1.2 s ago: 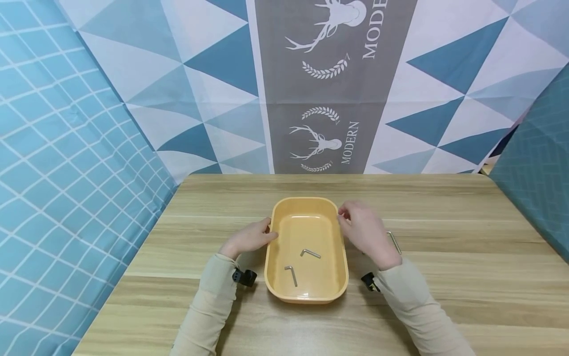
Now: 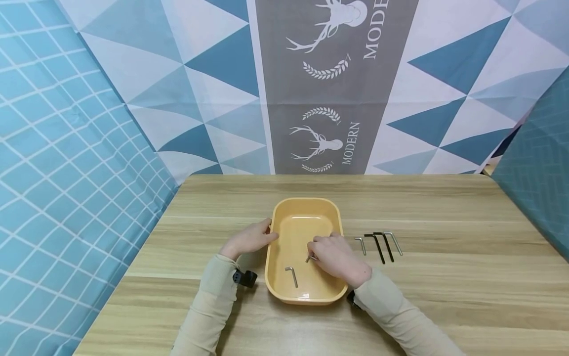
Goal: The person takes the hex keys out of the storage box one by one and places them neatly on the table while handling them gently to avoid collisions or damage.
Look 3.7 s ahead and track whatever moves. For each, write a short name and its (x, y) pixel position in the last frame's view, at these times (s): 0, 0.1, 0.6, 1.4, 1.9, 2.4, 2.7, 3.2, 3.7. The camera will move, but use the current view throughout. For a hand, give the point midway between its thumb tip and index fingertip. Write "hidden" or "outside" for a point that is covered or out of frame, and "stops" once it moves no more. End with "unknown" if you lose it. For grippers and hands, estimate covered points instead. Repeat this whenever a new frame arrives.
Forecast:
small silver hex key: (312, 256) (313, 258) (312, 248) (390, 216) (400, 233) (402, 235) stops
right hand: (307, 260) (309, 260) (307, 251) (389, 223) (405, 241) (403, 238) (362, 224) (294, 273) unknown

